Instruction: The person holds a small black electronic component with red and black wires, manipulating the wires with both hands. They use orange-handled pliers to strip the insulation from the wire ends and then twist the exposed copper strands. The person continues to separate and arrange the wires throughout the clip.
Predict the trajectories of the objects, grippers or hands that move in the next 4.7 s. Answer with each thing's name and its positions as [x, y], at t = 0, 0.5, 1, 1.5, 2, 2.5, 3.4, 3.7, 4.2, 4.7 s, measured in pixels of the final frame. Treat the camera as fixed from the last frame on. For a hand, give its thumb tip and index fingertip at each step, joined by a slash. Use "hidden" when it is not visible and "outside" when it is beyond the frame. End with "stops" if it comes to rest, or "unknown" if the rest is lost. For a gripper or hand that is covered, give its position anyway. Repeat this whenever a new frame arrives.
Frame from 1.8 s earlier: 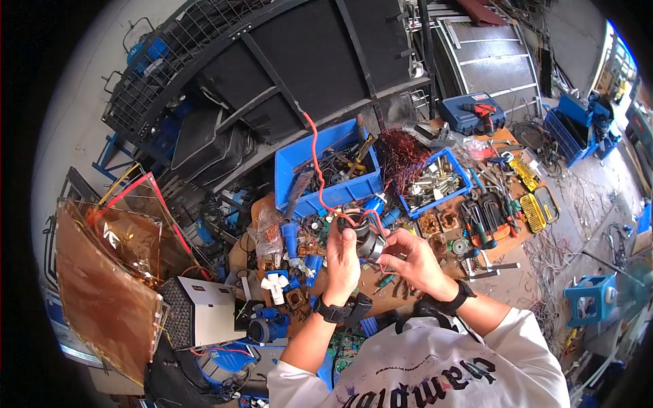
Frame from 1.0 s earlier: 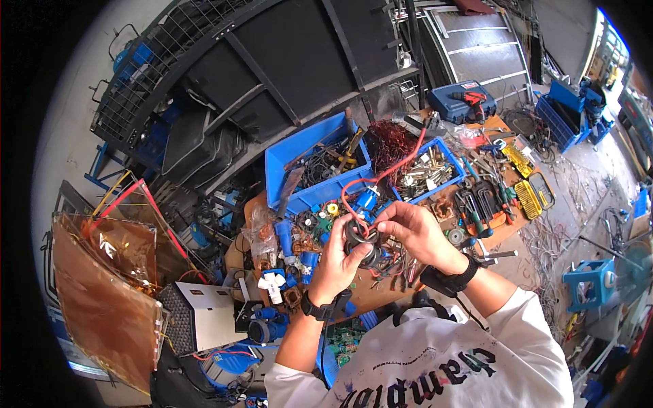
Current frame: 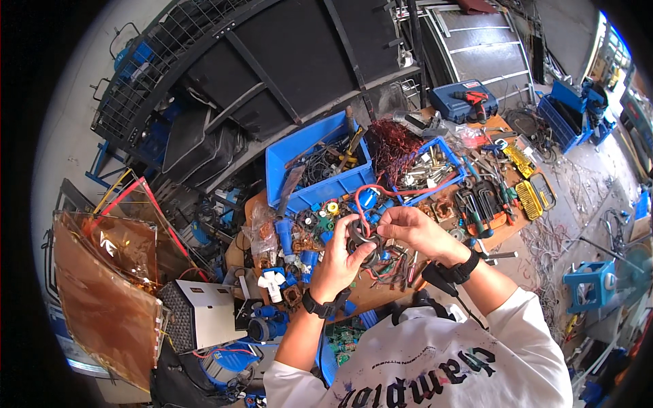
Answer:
black ferrite rings with red and black wires: [363, 240] [364, 240] [360, 238] [364, 246] [367, 252] [369, 249] [359, 246] [360, 251] [345, 259] [325, 263]
left hand: [374, 244]/[357, 217] [364, 232]/[358, 215] [380, 247]/[365, 215] [352, 228]/[366, 226] [357, 232]/[363, 230] [369, 244]/[363, 232] [338, 230]/[351, 228] [335, 234]/[353, 233] [333, 262]/[315, 245] [329, 284]/[339, 246]
right hand: [379, 231]/[383, 235] [388, 211]/[385, 220] [382, 212]/[381, 223] [374, 227]/[378, 233] [373, 237]/[375, 235] [376, 234]/[374, 228] [367, 263]/[379, 229] [354, 270]/[370, 240] [356, 278]/[360, 243] [337, 282]/[330, 249]

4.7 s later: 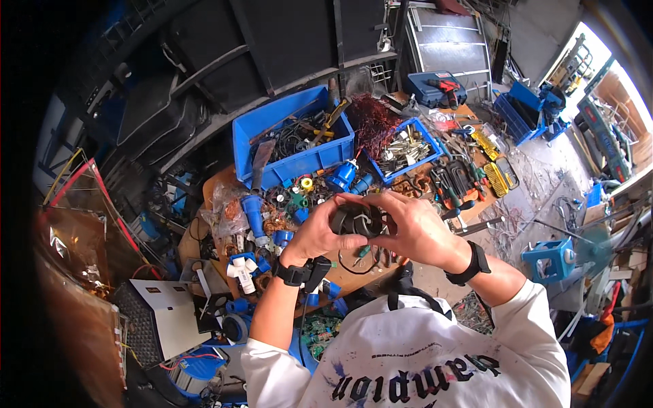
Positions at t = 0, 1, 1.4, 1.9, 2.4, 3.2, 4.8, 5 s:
black ferrite rings with red and black wires: [357, 221] [348, 212] [346, 217] [356, 224] [360, 222] [391, 223] [390, 226] [371, 225]
left hand: [366, 245]/[364, 204] [362, 228]/[350, 192] [361, 235]/[350, 195] [373, 245]/[360, 201] [377, 239]/[360, 199] [413, 239]/[394, 204] [409, 245]/[395, 209] [389, 247]/[378, 207]
right hand: [375, 242]/[367, 202] [401, 227]/[402, 214] [401, 233]/[401, 221] [400, 240]/[403, 229] [408, 236]/[410, 218] [409, 229]/[411, 225] [411, 228]/[414, 225] [418, 229]/[418, 218]

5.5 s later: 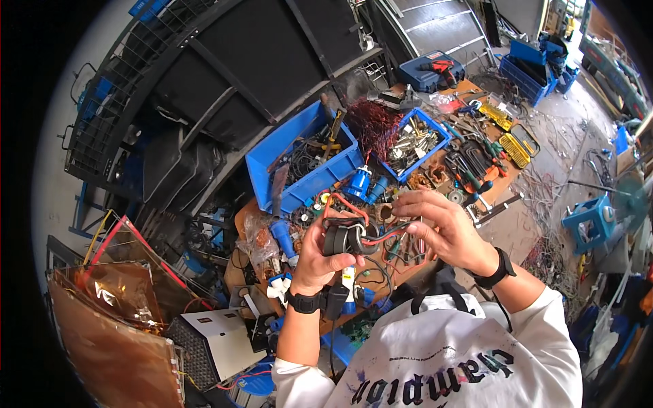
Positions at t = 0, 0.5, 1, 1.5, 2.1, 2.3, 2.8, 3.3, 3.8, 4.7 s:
black ferrite rings with red and black wires: [345, 237] [391, 253] [379, 238] [369, 228] [372, 221] [379, 227] [390, 229] [392, 234] [395, 237] [396, 238]
left hand: [356, 257]/[350, 217] [405, 274]/[397, 230] [397, 255]/[382, 227] [384, 240]/[366, 216] [362, 217]/[369, 215] [372, 217]/[379, 219] [377, 220]/[386, 224] [377, 228]/[382, 232] [379, 231]/[392, 237] [381, 234]/[392, 237]
right hand: [408, 227]/[402, 214] [391, 232]/[383, 217] [391, 215]/[393, 208] [376, 206]/[379, 203] [402, 221]/[401, 216] [401, 225]/[402, 227] [404, 229]/[408, 233] [408, 228]/[409, 232] [412, 227]/[413, 229] [413, 228]/[415, 231]

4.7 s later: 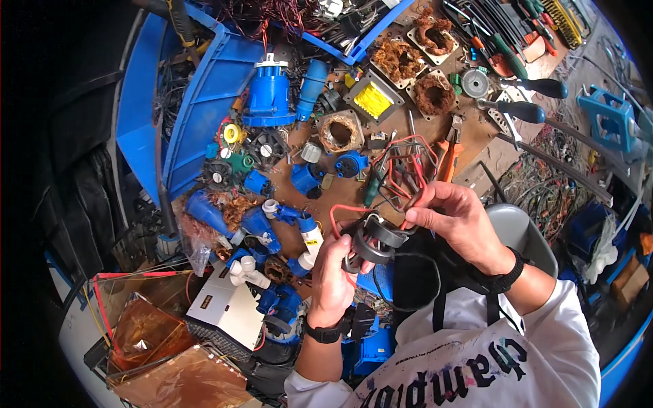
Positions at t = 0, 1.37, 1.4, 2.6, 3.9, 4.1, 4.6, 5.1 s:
black ferrite rings with red and black wires: [373, 241] [375, 249] [375, 249] [368, 254] [386, 231] [391, 226] [390, 228] [377, 206]
left hand: [339, 233]/[364, 222] [345, 236]/[362, 226] [344, 237]/[360, 227] [354, 263]/[352, 237] [400, 240]/[370, 228] [382, 233]/[368, 227] [354, 233]/[375, 226] [344, 225]/[364, 209]
right hand: [409, 216]/[413, 218] [410, 238]/[410, 235] [411, 237]/[410, 235] [417, 245]/[419, 240] [407, 248]/[413, 203] [403, 245]/[408, 202] [410, 236]/[411, 201] [417, 227]/[424, 188]

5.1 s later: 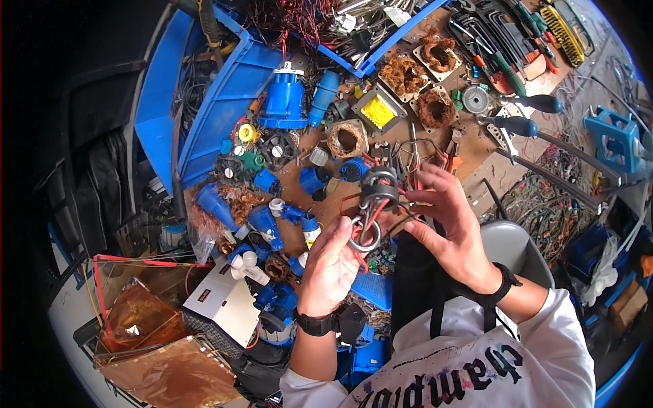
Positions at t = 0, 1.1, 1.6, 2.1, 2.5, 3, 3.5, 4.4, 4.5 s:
black ferrite rings with red and black wires: [374, 206] [374, 190] [370, 192] [366, 188] [364, 185] [372, 193] [383, 206] [388, 203] [388, 203]
left hand: [342, 220]/[363, 209] [376, 224]/[370, 196] [371, 223]/[370, 193] [356, 215]/[364, 190] [357, 214]/[361, 188] [374, 229]/[367, 198] [390, 245]/[367, 213] [395, 240]/[368, 216] [395, 240]/[367, 215]
right hand: [408, 226]/[417, 190] [381, 253]/[383, 253] [381, 244]/[381, 247] [385, 238]/[384, 237] [390, 239]/[387, 241] [391, 248]/[390, 242] [393, 246]/[395, 241] [409, 210]/[402, 220] [407, 212]/[401, 220]

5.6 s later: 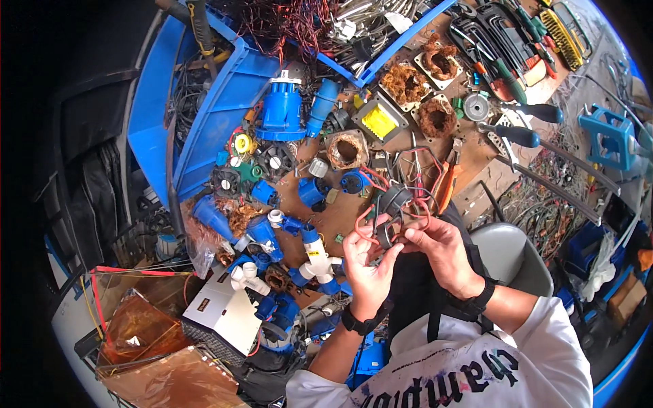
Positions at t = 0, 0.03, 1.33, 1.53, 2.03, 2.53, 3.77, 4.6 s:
black ferrite rings with red and black wires: [390, 211] [390, 211] [377, 214] [375, 215] [371, 220] [368, 221] [391, 264] [399, 301]
left hand: [400, 246]/[371, 225] [401, 245]/[371, 225] [364, 230]/[355, 216] [365, 237]/[353, 224] [366, 250]/[348, 233] [361, 246]/[344, 232] [362, 307]/[362, 298] [349, 296]/[342, 293]
right hand: [410, 233]/[406, 230] [411, 231]/[408, 230] [389, 250]/[385, 254] [393, 244]/[388, 248] [391, 255]/[387, 257] [384, 252]/[382, 253] [393, 299]/[390, 249] [385, 333]/[382, 254]

